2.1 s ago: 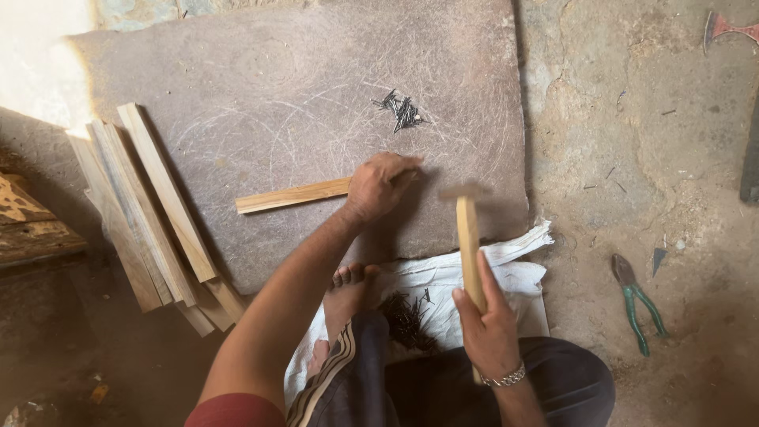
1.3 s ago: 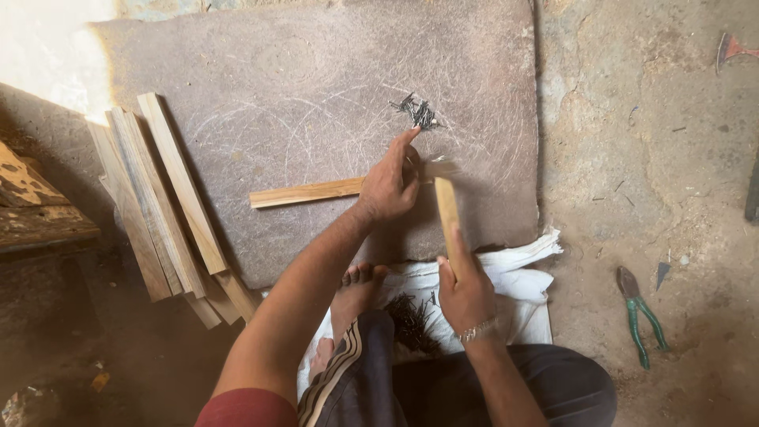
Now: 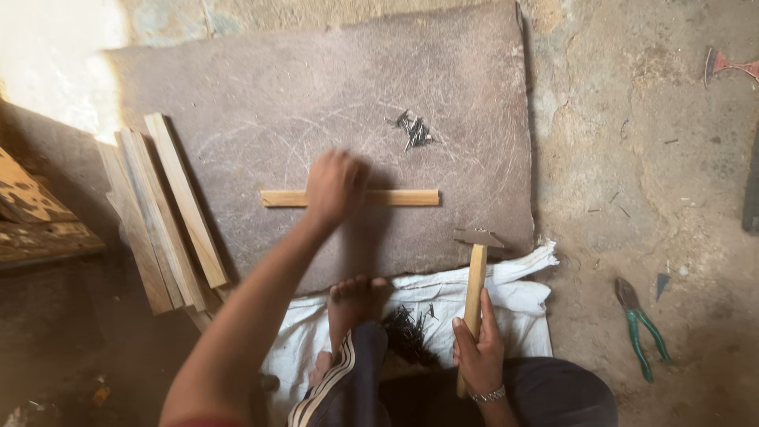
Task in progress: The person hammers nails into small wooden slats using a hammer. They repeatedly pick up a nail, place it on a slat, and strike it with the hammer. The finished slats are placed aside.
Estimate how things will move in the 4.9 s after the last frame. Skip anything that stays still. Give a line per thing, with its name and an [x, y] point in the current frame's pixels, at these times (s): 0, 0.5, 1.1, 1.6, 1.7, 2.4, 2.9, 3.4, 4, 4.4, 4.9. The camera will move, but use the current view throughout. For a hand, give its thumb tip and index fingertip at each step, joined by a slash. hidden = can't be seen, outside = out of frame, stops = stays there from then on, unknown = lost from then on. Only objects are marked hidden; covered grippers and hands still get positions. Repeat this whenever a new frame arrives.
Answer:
wooden-handled hammer: [473, 299] [473, 302] [450, 256] [453, 263] [450, 247] [461, 301] [463, 299] [465, 287] [480, 238] [455, 249] [442, 293]
golden-brown wooden slat: [350, 198] [350, 198] [340, 198] [342, 199] [337, 196] [332, 193] [331, 189] [330, 190] [329, 188] [331, 188] [391, 176]
left hand: [362, 171]/[357, 179] [383, 123]/[389, 111] [378, 123]/[378, 122] [384, 123]/[383, 129] [378, 140]/[385, 142] [414, 189]/[422, 187] [416, 180]/[423, 178] [422, 185]/[426, 177] [415, 186]/[410, 140] [400, 186]/[404, 143] [355, 185]/[361, 176]
right hand: [455, 321]/[484, 290] [454, 322]/[483, 294] [430, 278]/[459, 241] [434, 290]/[462, 255] [434, 277]/[461, 244] [441, 327]/[469, 292] [442, 324]/[473, 291] [446, 314]/[472, 279] [463, 281]/[487, 252] [439, 278]/[465, 250] [436, 323]/[445, 298]

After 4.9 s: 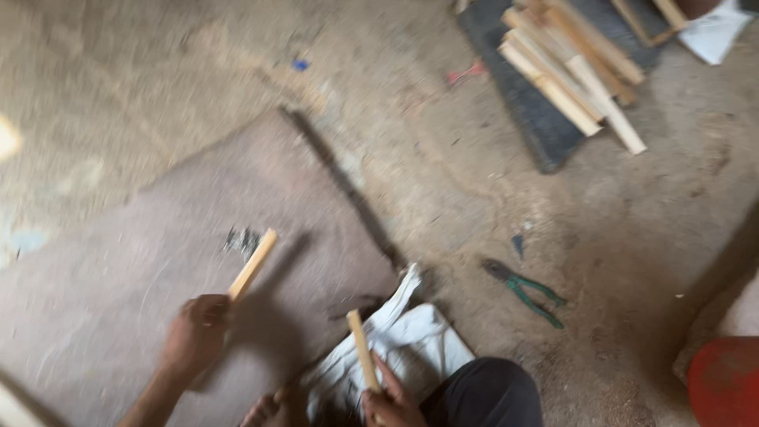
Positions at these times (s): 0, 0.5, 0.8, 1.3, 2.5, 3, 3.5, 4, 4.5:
wooden-handled hammer: [364, 356] [365, 354] [369, 359] [363, 351] [378, 347] [379, 346] [377, 350] [355, 316] [374, 354]
golden-brown wooden slat: [235, 294] [631, 115] hidden hidden hidden hidden hidden hidden hidden
striped-grain wooden slat: hidden hidden hidden outside [243, 309] [242, 312] [242, 312] [242, 312] [221, 331]
left hand: [225, 314]/[229, 302] [419, 183]/[404, 162] [180, 365]/[160, 355] outside [235, 296]/[226, 299] [233, 233]/[228, 229] [240, 230]/[227, 229] [232, 237]/[236, 241] [279, 286]/[280, 280]
right hand: [369, 388]/[372, 357] [369, 384]/[373, 349] [371, 390]/[376, 374] [363, 374]/[367, 331] [374, 369]/[383, 329] [373, 374]/[386, 332] [371, 377]/[386, 335] [346, 347]/[359, 300] [365, 387]/[380, 338]

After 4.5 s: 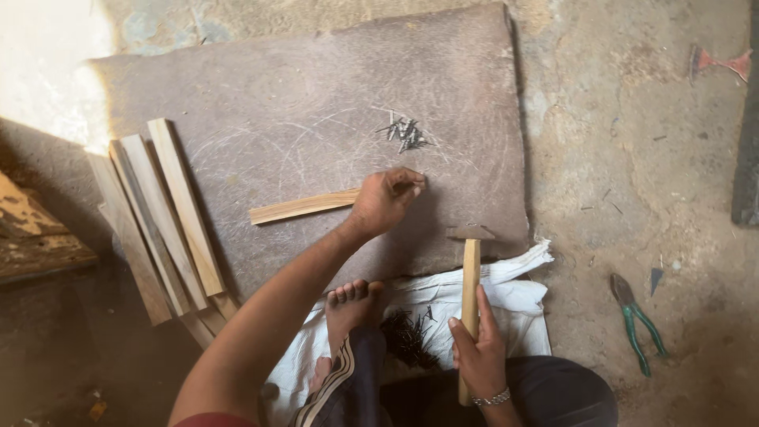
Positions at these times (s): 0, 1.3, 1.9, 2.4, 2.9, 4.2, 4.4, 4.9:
wooden-handled hammer: [470, 297] [481, 251] [480, 225] [473, 300] [470, 295] [476, 268] [459, 241] [468, 287]
striped-grain wooden slat: [338, 199] [335, 198] [340, 195] [342, 193] [356, 175] [356, 201] [352, 202] [334, 202]
left hand: [419, 189]/[421, 183] [420, 180]/[416, 143] [414, 178]/[405, 131] [405, 191]/[408, 174] [314, 144]/[284, 120] [381, 126]/[377, 118] [379, 152]/[375, 145] [415, 179]/[417, 179]
right hand: [451, 320]/[480, 286] [463, 285]/[489, 250] [453, 248]/[479, 222] [457, 327]/[482, 295] [453, 318]/[479, 286] [459, 287]/[483, 258] [444, 263]/[465, 230] [449, 310]/[477, 275]

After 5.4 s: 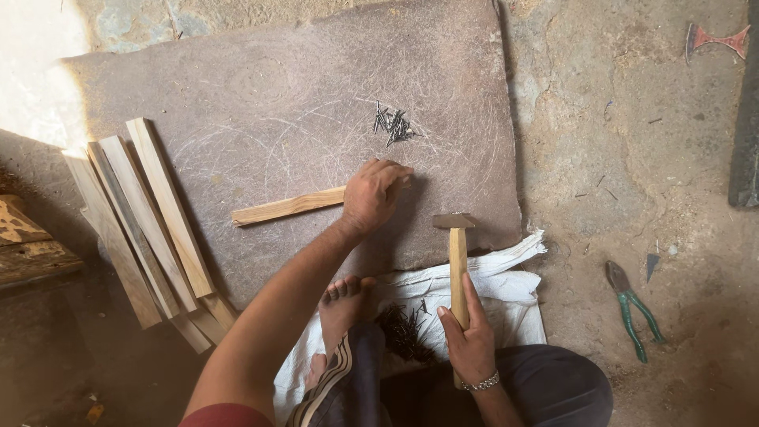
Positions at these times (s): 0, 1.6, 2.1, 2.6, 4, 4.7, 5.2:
wooden-handled hammer: [458, 285] [460, 287] [446, 284] [469, 285] [478, 287] [468, 252] [471, 274]
striped-grain wooden slat: [320, 199] [326, 174] outside hidden hidden hidden hidden
pale wooden slat: [170, 208] [170, 208] [170, 208] [170, 208] [170, 208] [170, 208] [331, 189]
left hand: [403, 176]/[409, 172] [344, 188]/[348, 176] [740, 95]/[714, 53] [242, 224]/[221, 215] [351, 132]/[350, 148] [381, 124]/[380, 127] [412, 173]/[411, 169]
right hand: [440, 309]/[469, 274] [442, 319]/[466, 290] [466, 314]/[484, 286] [465, 312]/[485, 282] [462, 307]/[488, 274] [447, 279]/[474, 241] [454, 300]/[480, 261]

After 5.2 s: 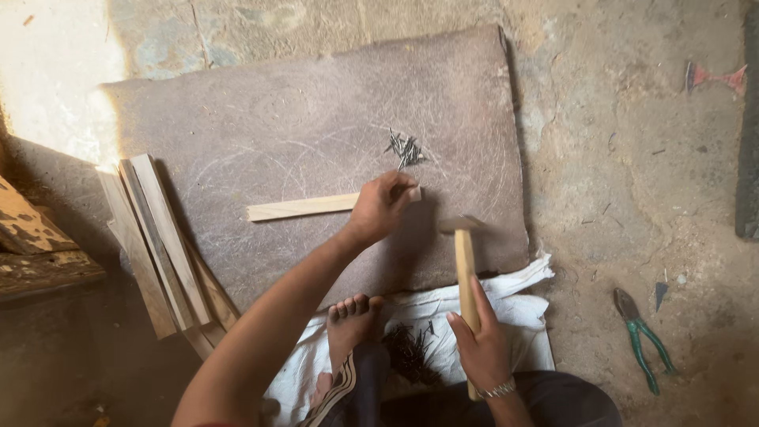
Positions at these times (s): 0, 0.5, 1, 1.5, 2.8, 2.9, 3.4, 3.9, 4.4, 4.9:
wooden-handled hammer: [467, 288] [475, 310] [472, 274] [491, 234] [476, 310] [477, 309] [479, 311] [477, 311] [445, 252] [469, 296]
pale wooden slat: [334, 204] [343, 200] [337, 197] [335, 200] [304, 220] [310, 216] [345, 212] [344, 212] [335, 205] [334, 203]
left hand: [411, 191]/[410, 187] [416, 184]/[422, 179] [420, 190]/[423, 170] [415, 194]/[411, 145] [250, 208]/[214, 211] [262, 220]/[219, 211] [372, 194]/[360, 196] [395, 137]/[388, 141] [392, 169]/[390, 167] [416, 181]/[421, 175]
right hand: [450, 313]/[476, 276] [457, 335]/[485, 300] [464, 313]/[486, 276] [469, 266]/[500, 236] [459, 330]/[486, 300] [459, 332]/[487, 302] [459, 332]/[488, 302] [459, 331]/[487, 300] [431, 276]/[452, 244] [449, 319]/[480, 282]

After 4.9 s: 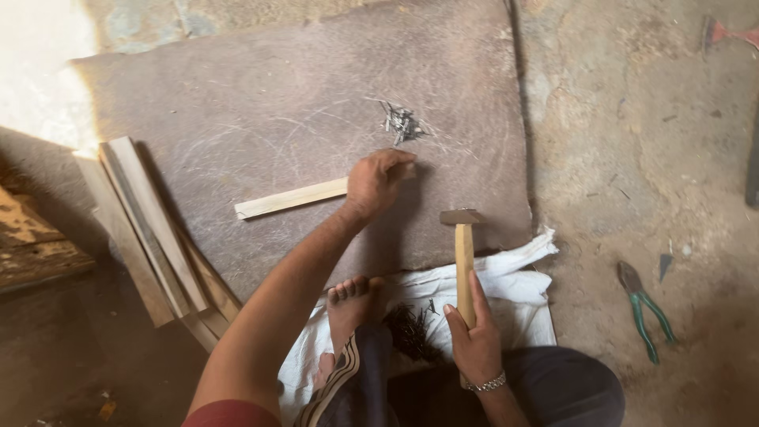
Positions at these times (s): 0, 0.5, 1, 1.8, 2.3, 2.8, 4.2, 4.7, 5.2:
wooden-handled hammer: [465, 281] [462, 282] [466, 227] [460, 262] [439, 284] hidden [473, 282] [494, 288] [486, 278]
pale wooden slat: [324, 190] [321, 190] [321, 186] [319, 193] [359, 180] outside hidden hidden hidden
pale wooden slat: [159, 224] [159, 224] [159, 224] [159, 224] hidden hidden [366, 187] [364, 201] [364, 201]
left hand: [407, 164]/[413, 158] [403, 162]/[408, 159] [407, 173]/[401, 132] [390, 173]/[390, 134] [365, 179]/[361, 166] [595, 141]/[578, 144] [320, 222]/[325, 217] [364, 134]/[362, 145] [383, 102]/[379, 105]
right hand: [444, 305]/[475, 267] [443, 307]/[472, 272] [445, 261]/[469, 227] [443, 295]/[469, 258] [428, 315]/[447, 284] unknown

